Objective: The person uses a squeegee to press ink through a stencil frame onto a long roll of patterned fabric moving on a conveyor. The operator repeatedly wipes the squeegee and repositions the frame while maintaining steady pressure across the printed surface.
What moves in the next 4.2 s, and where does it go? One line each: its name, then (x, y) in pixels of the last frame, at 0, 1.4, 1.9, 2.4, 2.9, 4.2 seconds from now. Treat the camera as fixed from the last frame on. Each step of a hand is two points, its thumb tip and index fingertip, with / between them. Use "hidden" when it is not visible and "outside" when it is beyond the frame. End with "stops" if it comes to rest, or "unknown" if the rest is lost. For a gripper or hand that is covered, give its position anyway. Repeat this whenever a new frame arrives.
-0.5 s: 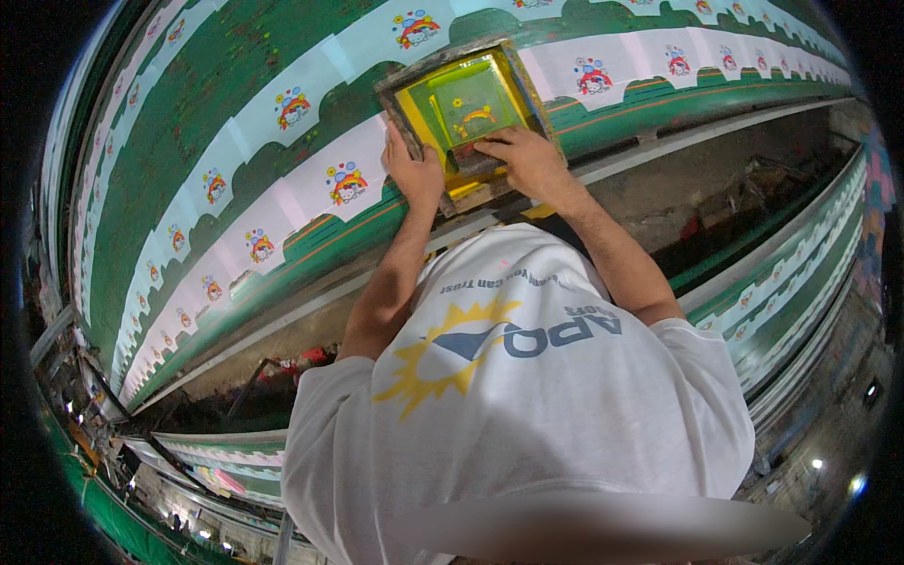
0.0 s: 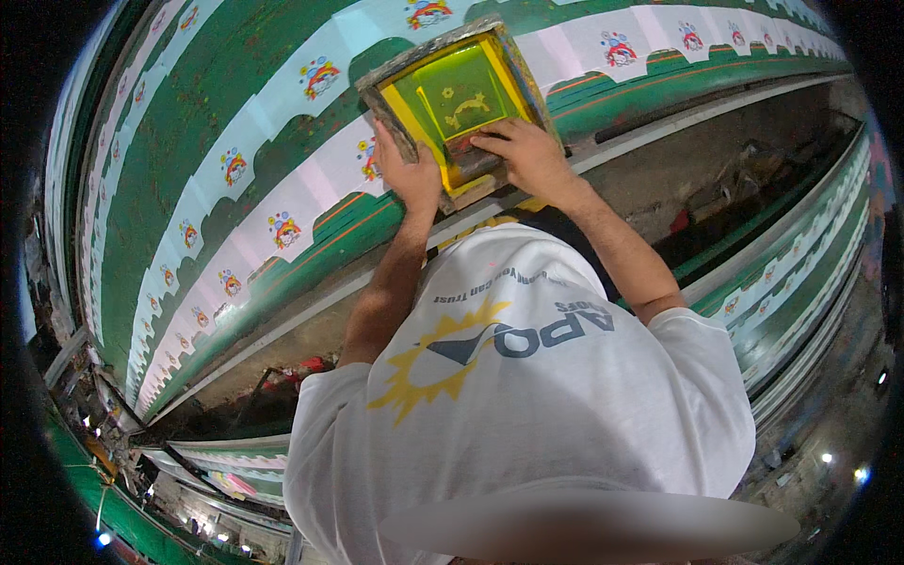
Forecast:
wooden screen printing frame: (460, 110) (486, 98) (494, 99) (490, 95) (571, 63) (589, 60)
wooden squeegee: (477, 144) (482, 82) (482, 75) (511, 126) (595, 94) (608, 66)
left hand: (419, 146)/(375, 122) (447, 125)/(406, 98) (455, 121)/(415, 97) (451, 122)/(411, 98) (530, 88)/(497, 52) (551, 77)/(523, 46)
right hand: (507, 161)/(474, 141) (501, 93)/(479, 74) (500, 77)/(479, 63) (540, 141)/(505, 120) (615, 110)/(592, 91) (624, 79)/(604, 59)

